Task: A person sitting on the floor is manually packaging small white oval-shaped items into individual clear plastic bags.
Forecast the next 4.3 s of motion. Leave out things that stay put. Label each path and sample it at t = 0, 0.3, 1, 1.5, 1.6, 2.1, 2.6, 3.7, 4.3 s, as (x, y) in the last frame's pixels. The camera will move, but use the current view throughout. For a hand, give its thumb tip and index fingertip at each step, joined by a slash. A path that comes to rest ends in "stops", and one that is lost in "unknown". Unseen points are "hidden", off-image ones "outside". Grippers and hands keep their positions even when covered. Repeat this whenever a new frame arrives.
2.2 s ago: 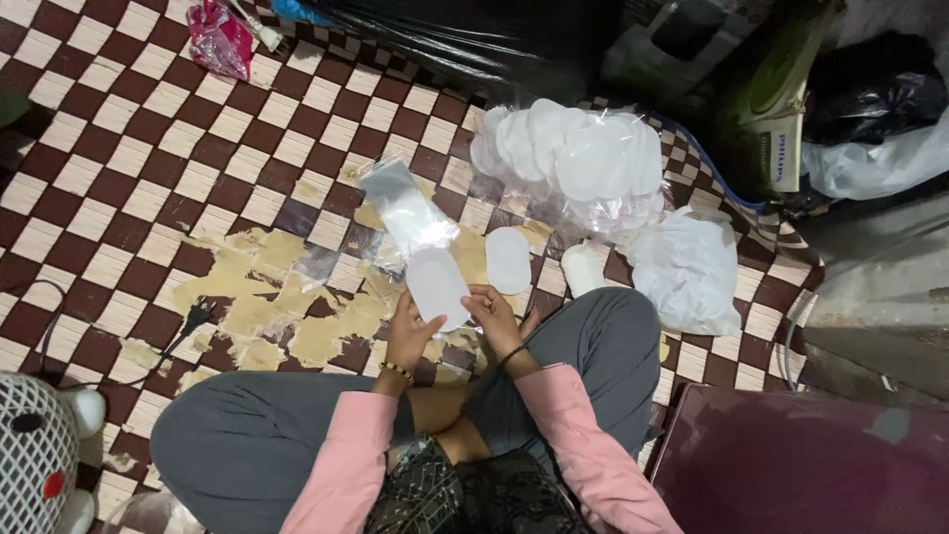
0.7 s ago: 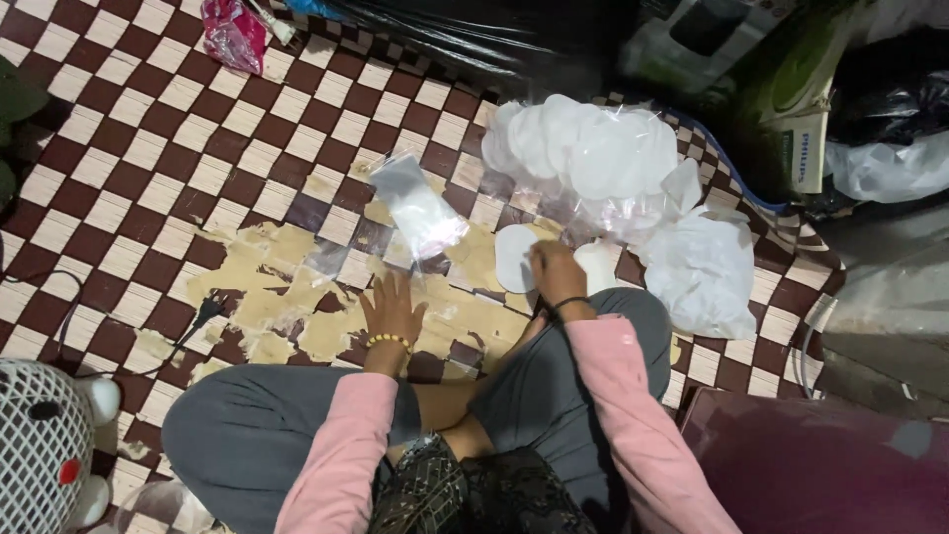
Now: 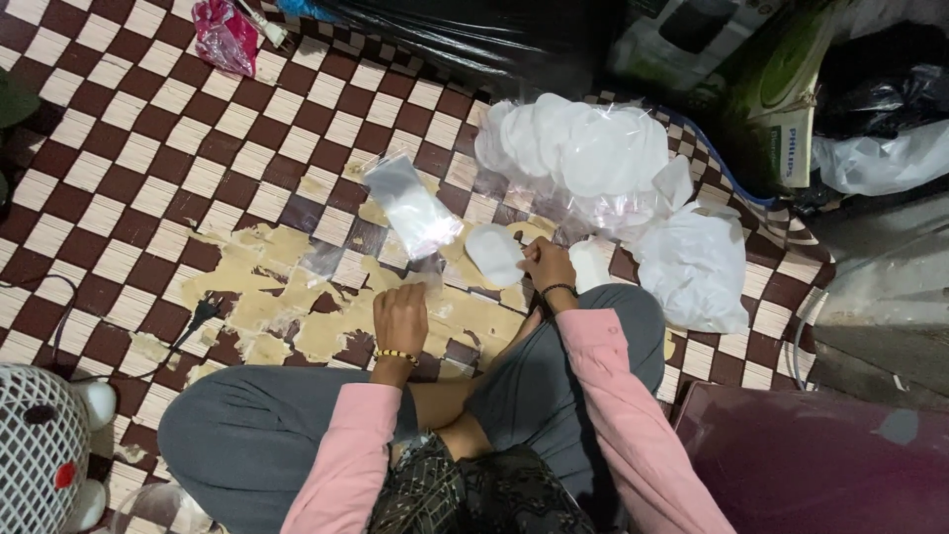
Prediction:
white oval piece: (495, 254) (473, 261) (459, 275) (456, 274) (456, 277) (422, 270) (497, 264) (511, 255) (508, 253)
white oval piece: hidden hidden (472, 300) (470, 300) (470, 302) (515, 255) (534, 246) stops
small clear plastic bag: hidden hidden hidden hidden hidden hidden (429, 282) (424, 271) (396, 280)
left hand: (420, 300)/(422, 287) (445, 295)/(438, 274) (447, 299)/(444, 293) (441, 293)/(439, 292) (438, 293)/(436, 292) (405, 286)/(403, 290) (447, 326)/(452, 294) (422, 283)/(427, 269) (378, 281)/(386, 277)
right hand: (521, 265)/(528, 258) (499, 273)/(504, 263) (486, 280)/(484, 275) (486, 281)/(482, 278) (485, 282)/(481, 279) (540, 258)/(550, 247) (511, 250)/(516, 246) (526, 242)/(525, 232) (525, 241)/(524, 233)

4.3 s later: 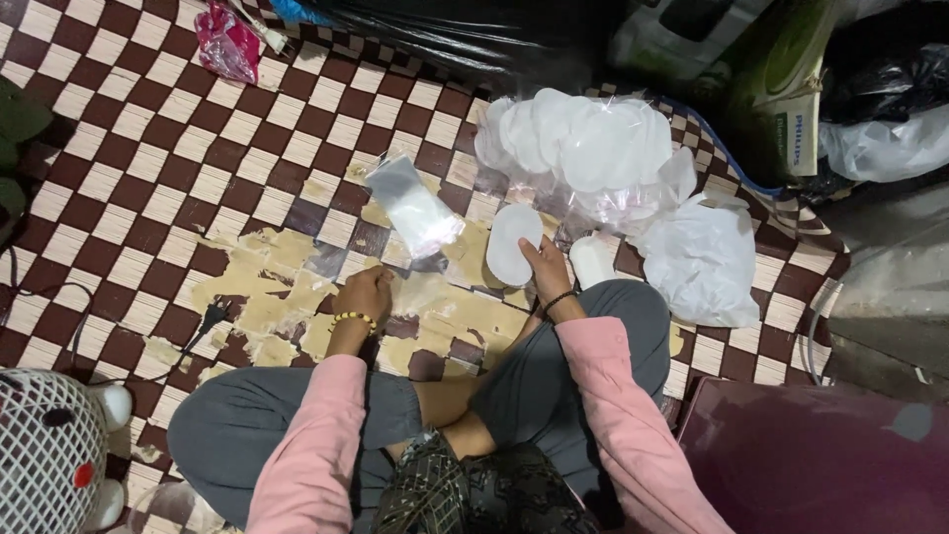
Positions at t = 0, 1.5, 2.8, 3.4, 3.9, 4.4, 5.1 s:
white oval piece: (510, 252) (508, 257) (474, 306) (481, 302) (478, 291) (461, 278) (466, 282)
small clear plastic bag: (400, 282) (402, 234) (430, 298) (446, 300) (442, 296) (427, 285) (433, 289)
left hand: (382, 283)/(390, 279) (410, 218)/(406, 212) (428, 292)/(436, 284) (452, 317)/(475, 303) (462, 311)/(476, 292) (448, 298)/(457, 277) (466, 305)/(477, 286)
right hand: (527, 240)/(526, 232) (523, 243)/(522, 236) (468, 306)/(466, 300) (478, 295)/(478, 285) (486, 275)/(481, 263) (489, 276)/(485, 273) (495, 276)/(488, 268)

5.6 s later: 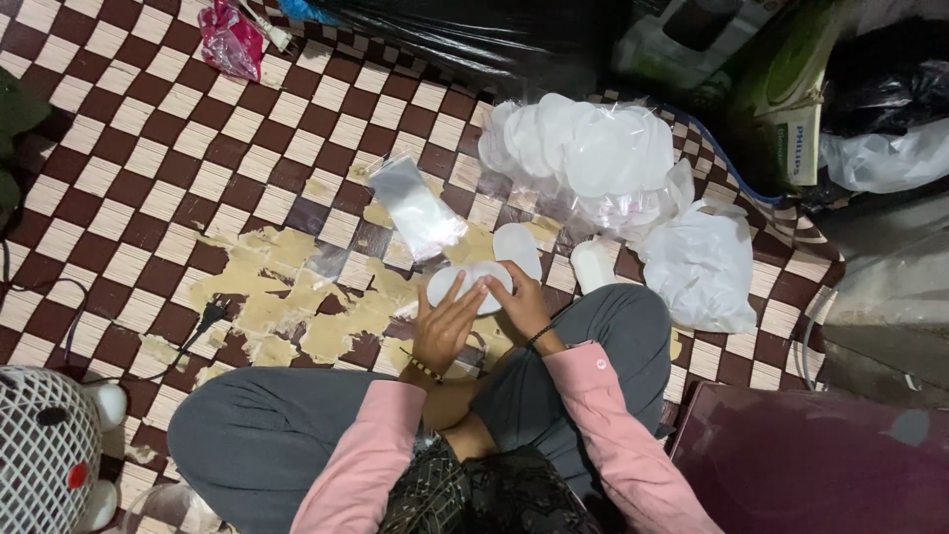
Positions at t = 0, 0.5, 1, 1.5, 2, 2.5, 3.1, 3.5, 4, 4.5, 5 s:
left hand: (476, 307)/(488, 289) (473, 308)/(487, 290) (471, 309)/(485, 288) (464, 304)/(473, 281) (484, 320)/(502, 308) (466, 322)/(461, 307) (412, 289)/(402, 272) (436, 298)/(428, 277) (423, 292)/(407, 275) stops
right hand: (493, 279)/(490, 274) (506, 270)/(499, 275) (499, 273)/(492, 277) (501, 275)/(496, 276) (486, 287)/(485, 272) (507, 265)/(507, 254) (490, 281)/(491, 267) (489, 283)/(489, 273) (477, 287)/(482, 272) (472, 301)/(483, 271) (478, 288)/(480, 277)

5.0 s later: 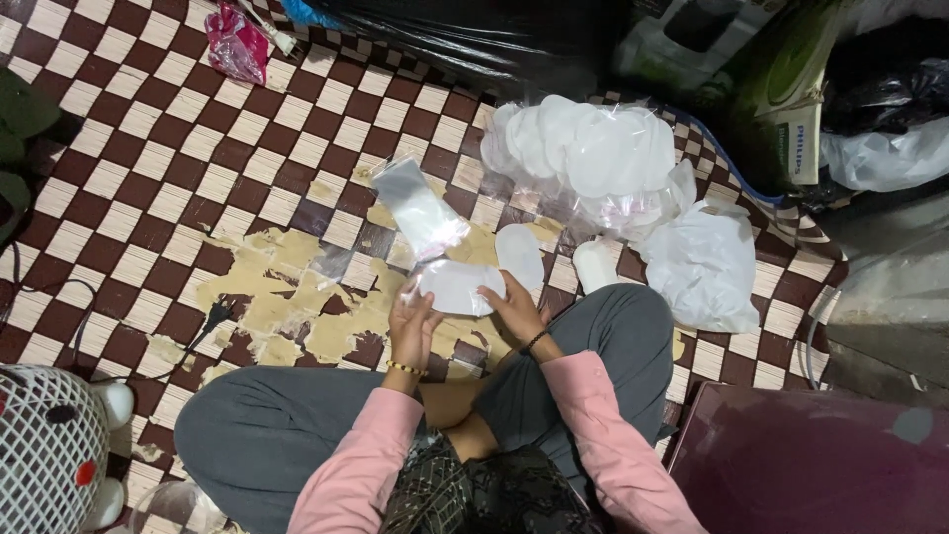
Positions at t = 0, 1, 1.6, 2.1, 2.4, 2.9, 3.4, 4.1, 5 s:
white oval piece: (460, 288) (456, 290) (448, 291) (442, 286) (448, 289) (448, 291) (440, 285) (446, 288) (468, 291)
left hand: (428, 294)/(417, 277) (447, 302)/(434, 281) (433, 296)/(423, 283) (427, 297)/(419, 292) (434, 299)/(426, 293) (431, 297)/(423, 287) (425, 294)/(418, 282) (441, 304)/(432, 293) (450, 307)/(442, 288)
right hand: (480, 288)/(483, 277) (476, 298)/(482, 281) (476, 316)/(483, 301) (485, 289)/(485, 281) (475, 302)/(478, 290) (480, 309)/(485, 302) (499, 282)/(488, 282) (484, 292)/(486, 297) (475, 296)/(492, 285)

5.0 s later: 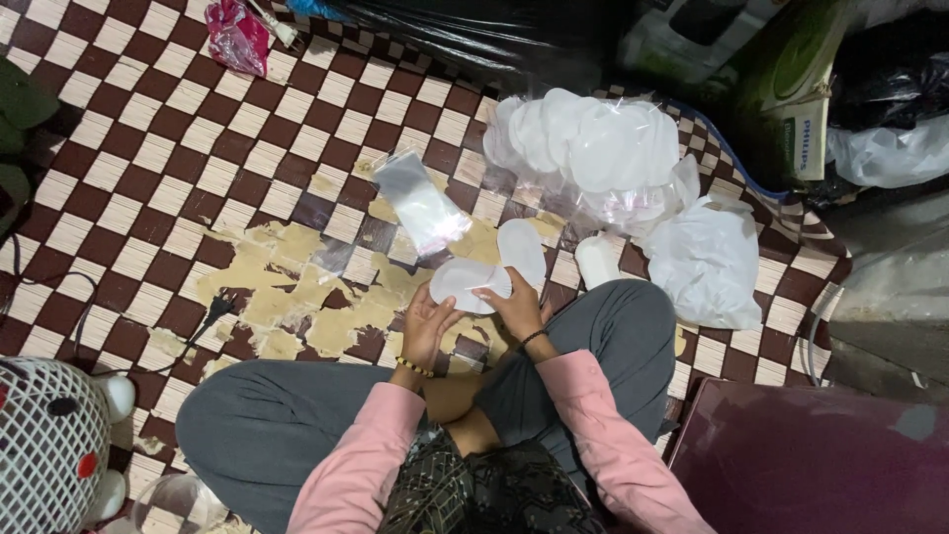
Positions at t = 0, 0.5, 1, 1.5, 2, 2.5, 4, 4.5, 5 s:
white oval piece: (469, 285) (467, 283) (449, 277) (438, 279) (435, 278) (435, 277) (649, 146) (626, 147) (626, 147)
small clear plastic bag: (451, 280) (449, 279) (431, 271) (432, 278) (433, 278) (435, 277) (649, 155) (625, 156) (625, 156)
left hand: (450, 301)/(443, 281) (448, 298)/(440, 277) (435, 293)/(426, 275) (457, 293)/(434, 325) (464, 308)/(456, 316) (439, 292)/(439, 287) (429, 289)/(438, 276) (438, 295)/(441, 280) (434, 297)/(420, 270)
right hand: (475, 290)/(493, 279) (489, 282)/(496, 278) (492, 281)/(493, 277) (483, 287)/(484, 280) (480, 291)/(481, 283) (482, 289)/(481, 281) (673, 182)/(666, 193) (539, 241)/(542, 230) (536, 267)/(548, 265)

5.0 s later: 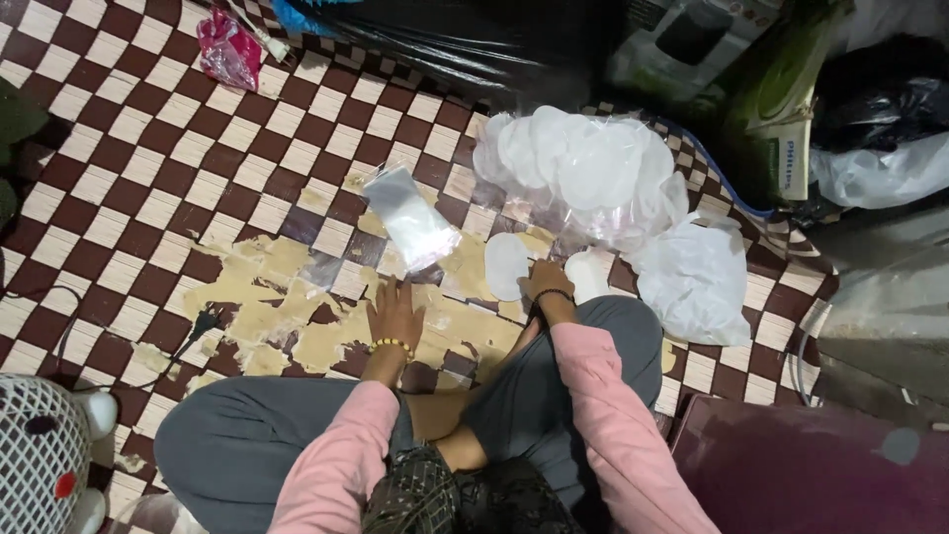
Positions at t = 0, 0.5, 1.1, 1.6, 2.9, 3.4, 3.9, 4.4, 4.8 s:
white oval piece: (507, 266) (500, 258) (498, 268) (466, 327) (483, 301) (473, 306) (460, 322) (474, 309) (478, 304)
small clear plastic bag: (397, 292) (404, 299) (407, 293) (421, 311) (431, 307) (406, 289) (418, 307) (437, 307) (443, 304)
left hand: (423, 310)/(409, 282) (422, 331)/(425, 305) (407, 302)/(409, 300) (418, 305)/(418, 299) (440, 311)/(446, 299) (399, 295)/(394, 284) (415, 302)/(420, 287) (433, 309)/(440, 296) (448, 321)/(456, 297)
right hand: (526, 280)/(538, 277) (527, 255)/(530, 256) (516, 262)/(522, 249) (478, 316)/(473, 303) (506, 291)/(501, 283) (494, 294)/(490, 285) (483, 308)/(474, 298) (498, 298)/(491, 287) (507, 295)/(498, 282)

